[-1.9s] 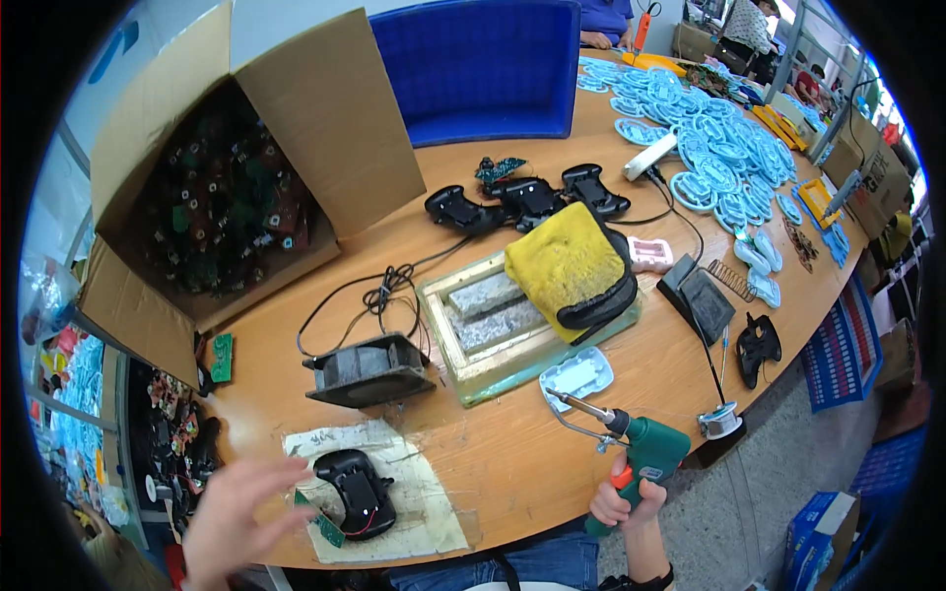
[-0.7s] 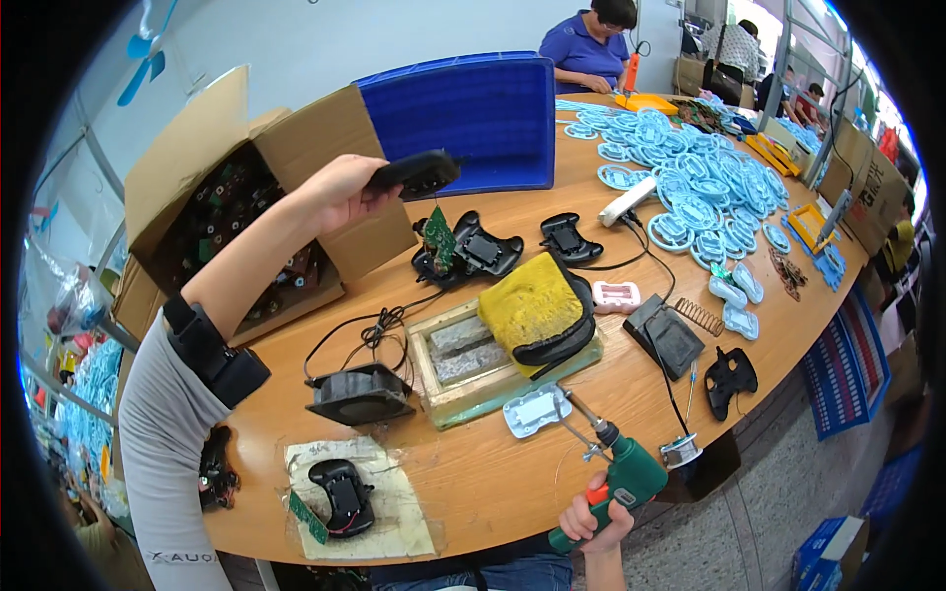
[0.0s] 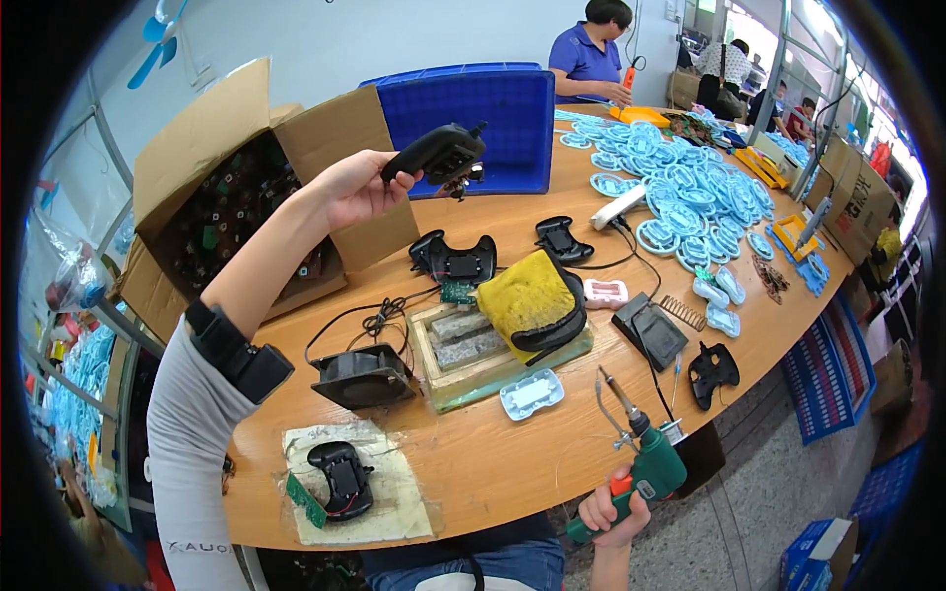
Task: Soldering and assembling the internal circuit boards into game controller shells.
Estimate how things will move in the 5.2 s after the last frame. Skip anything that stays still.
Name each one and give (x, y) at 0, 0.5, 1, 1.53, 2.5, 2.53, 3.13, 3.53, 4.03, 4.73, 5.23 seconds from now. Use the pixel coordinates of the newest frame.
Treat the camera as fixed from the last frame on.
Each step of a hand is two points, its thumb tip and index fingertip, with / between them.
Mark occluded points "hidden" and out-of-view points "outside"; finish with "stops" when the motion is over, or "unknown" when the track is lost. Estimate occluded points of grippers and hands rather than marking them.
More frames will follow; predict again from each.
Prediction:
green soldering gun: (655, 464) (681, 460) (648, 458) (664, 454) (657, 450) (652, 451) (551, 465) (572, 464) (560, 497) (538, 489) (526, 493)
black controller shell: (439, 154) (457, 404) (419, 509) (418, 484) (418, 484) (418, 484) (434, 466) (445, 454) stops
orange circuit board with joysticks: (461, 180) (526, 420) (491, 451) (485, 449) (487, 476) (484, 482) (449, 522) (440, 501) stops
left hand: (403, 155)/(416, 167) (424, 367)/(446, 379) (390, 522)/(401, 511) (518, 487)/(529, 458) (496, 518)/(500, 510) (485, 522)/(489, 514) (417, 500)/(414, 495) (413, 472)/(414, 469) stops
right hand: (642, 494)/(617, 474) (672, 490)/(648, 468) (636, 489)/(613, 467) (654, 482)/(636, 463) (652, 480)/(635, 460) (647, 481)/(629, 461) (542, 503)/(522, 479) (557, 501)/(541, 477) (543, 533)/(545, 505) (519, 526)/(536, 494) (505, 521)/(535, 503)

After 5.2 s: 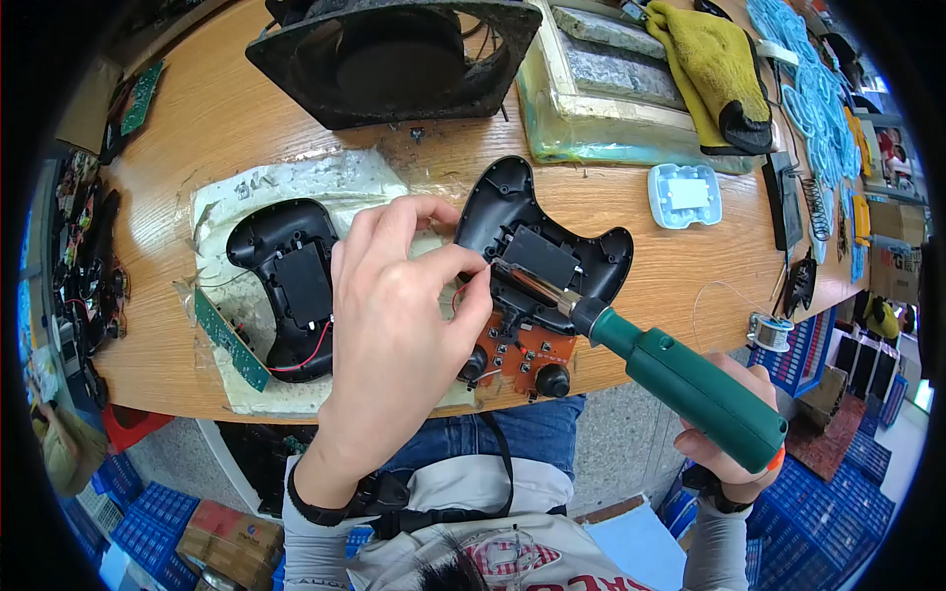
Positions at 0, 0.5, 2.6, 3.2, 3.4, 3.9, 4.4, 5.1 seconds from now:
green soldering gun: (692, 387) (715, 397) (770, 300) (762, 308) (758, 303) (747, 314) (745, 311) (806, 378)
black controller shell: (540, 254) (540, 257) (550, 268) (256, 300) (183, 302) stops
orange circuit board with joysticks: (522, 361) (522, 361) (534, 366) (346, 362) (256, 331) stops
left hand: (465, 283)/(463, 266) (467, 281)/(464, 267) (506, 356)/(590, 232) (293, 365)/(200, 284) (165, 301)/(90, 238) outside outside unknown
right hand: (669, 446)/(678, 395) (678, 443)/(698, 387) (767, 333)/(737, 302) (753, 333)/(728, 305) (752, 334)/(722, 303) (737, 347)/(709, 308) (737, 343)/(706, 307) (788, 403)/(778, 368)

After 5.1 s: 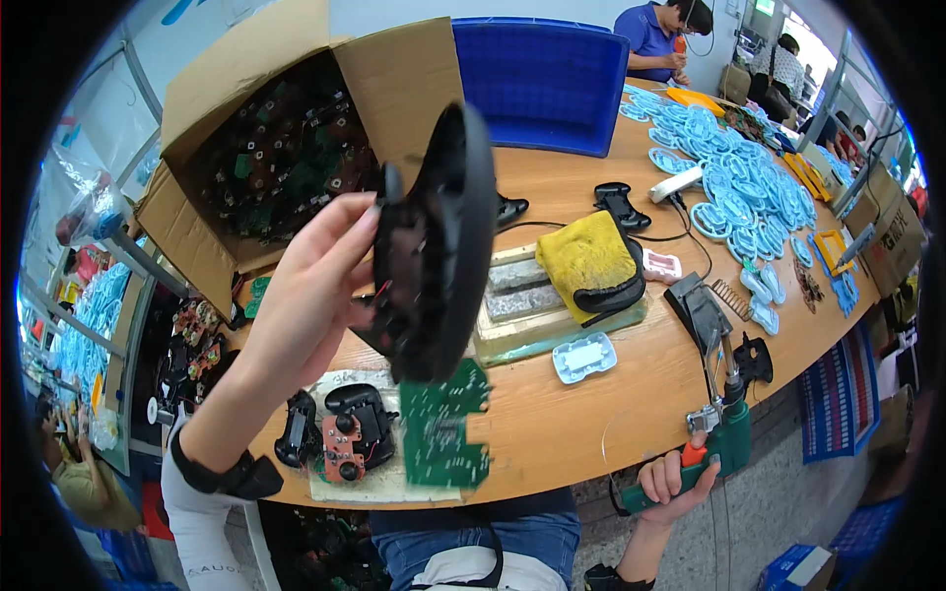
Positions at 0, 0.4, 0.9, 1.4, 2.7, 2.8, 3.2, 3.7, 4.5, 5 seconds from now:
green soldering gun: (730, 436) (711, 437) (713, 441) (676, 415) (631, 440) (637, 441) (647, 476) (632, 494) (626, 497) (633, 505)
black controller shell: (440, 244) (517, 432) (515, 419) stops
green and orange circuit board: (445, 426) (423, 463) (507, 454) (464, 442) (461, 410) stops
left hand: (379, 217)/(401, 214) (488, 379)/(492, 374) (504, 436)/(510, 397) (452, 456)/(451, 428) (483, 457)/(485, 449) (490, 454)/(491, 446) (500, 452)/(503, 441) stops
right hand: (721, 462)/(694, 441) (706, 466)/(677, 446) (707, 467)/(679, 445) (670, 441)/(637, 420) (629, 469)/(590, 455) (636, 469)/(597, 453) (661, 508)/(626, 477) (639, 521)/(628, 502) (624, 526)/(628, 499) (608, 550)/(628, 497)

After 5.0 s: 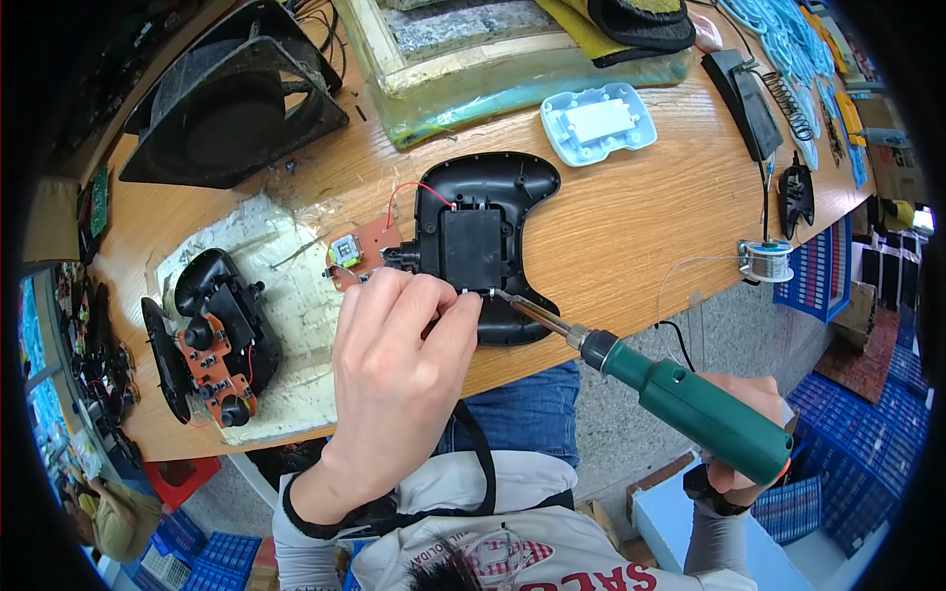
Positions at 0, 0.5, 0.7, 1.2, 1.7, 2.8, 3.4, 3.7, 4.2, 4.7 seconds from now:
green soldering gun: (701, 414) (719, 391) (762, 336) (764, 236) (753, 229) (749, 220) (748, 220) (747, 224) stops
black controller shell: (476, 248) (476, 248) (476, 248) (476, 248) (476, 248) (460, 252) (316, 310) (239, 324) stops
green and orange circuit board: (362, 253) (362, 253) (362, 253) (362, 253) (362, 253) (316, 289) (250, 363) (228, 391) stops
black controller shell: hidden hidden hidden hidden hidden (76, 367) (76, 367) (76, 367) (89, 348) hidden
left hand: (456, 328)/(464, 301) (456, 324)/(463, 302) (456, 328)/(463, 303) (458, 330)/(462, 304) (462, 330)/(466, 306) (487, 358)/(451, 217) (370, 381)/(326, 275) (251, 402)/(195, 336) (102, 325)/(87, 295) unknown
right hand: (668, 499)/(685, 390) (720, 485)/(693, 384) (786, 406)/(701, 320) (772, 282)/(721, 244) (754, 261)/(720, 225) (742, 247)/(714, 214) (740, 246)/(713, 217) stops

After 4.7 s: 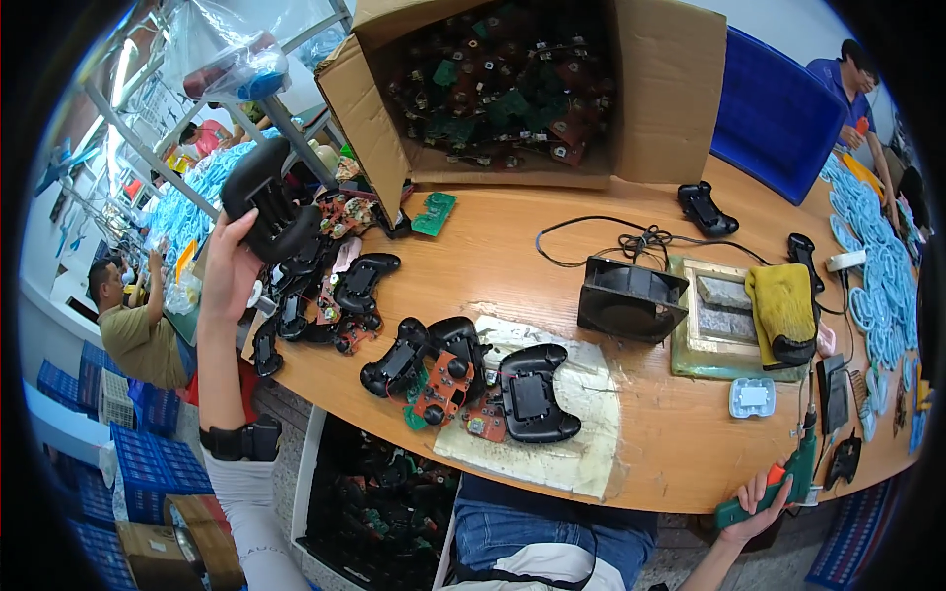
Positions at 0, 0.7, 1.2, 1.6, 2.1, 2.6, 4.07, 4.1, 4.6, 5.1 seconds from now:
green soldering gun: (798, 470) (800, 469) (800, 469) (801, 468) (801, 470) (801, 474) (727, 494) stops
black controller shell: (270, 199) (444, 326) (422, 270) (426, 267) (425, 268) (456, 323) (665, 446) (666, 446) (653, 448) (652, 448)
green and orange circuit board: hidden (441, 325) (421, 274) (423, 271) (423, 271) (432, 330) (647, 461) (647, 461) (644, 487) (631, 496)
left hand: (250, 214)/(262, 186) (411, 345)/(441, 312) (410, 309)/(401, 244) (413, 306)/(406, 251) (419, 301)/(405, 245) (418, 370)/(422, 307) (636, 439)/(644, 403) (635, 442)/(645, 407) (618, 494)/(626, 486) (602, 506)/(616, 508)
right hand: (790, 479)/(781, 460) (789, 480)/(781, 460) (790, 479)/(783, 460) (791, 479)/(784, 459) (791, 479)/(783, 460) (788, 486)/(782, 464) (688, 507)/(694, 474) (688, 507)/(695, 474) (687, 511)/(699, 472) (685, 511)/(701, 468)

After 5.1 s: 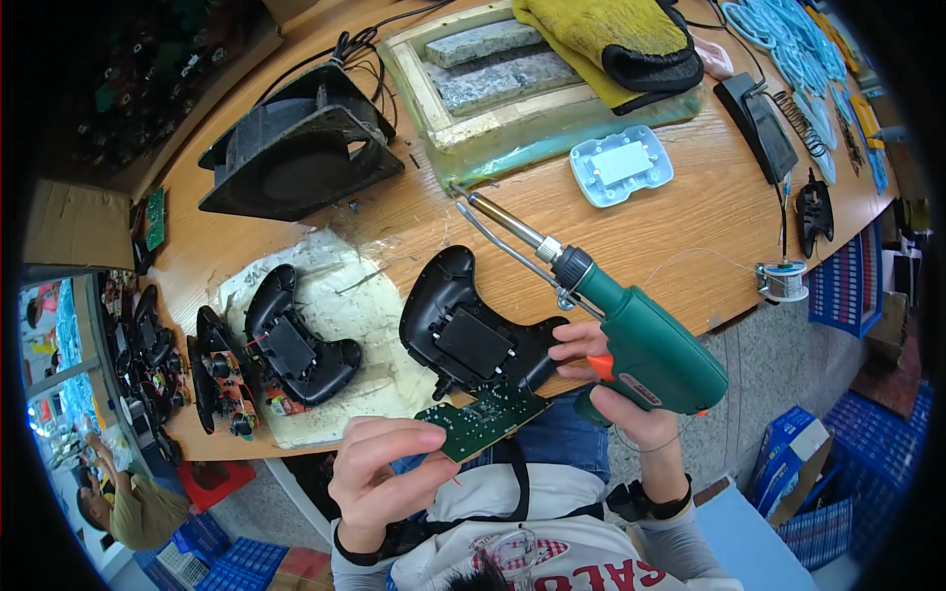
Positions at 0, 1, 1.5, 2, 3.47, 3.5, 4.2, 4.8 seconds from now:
green soldering gun: (653, 349) (653, 345) (657, 344) (658, 344) (656, 348) (656, 349) (656, 351) (683, 432)
green and orange circuit board: (480, 420) (455, 422) (439, 413) (452, 434) (432, 389) (431, 390) (402, 383) (368, 325)
left hand: (448, 449)/(452, 460) (384, 374)/(382, 369) (378, 385)/(366, 363) (418, 462)/(415, 456) (397, 338)/(399, 313) (398, 339)/(399, 312) (379, 343)/(377, 327) (465, 363)/(462, 356)
right hand: (589, 398)/(586, 316) (591, 393)/(584, 324) (591, 394)/(585, 320) (594, 390)/(587, 322) (588, 401)/(581, 318) (589, 401)/(581, 318) (592, 401)/(585, 319) (699, 509)/(674, 423)

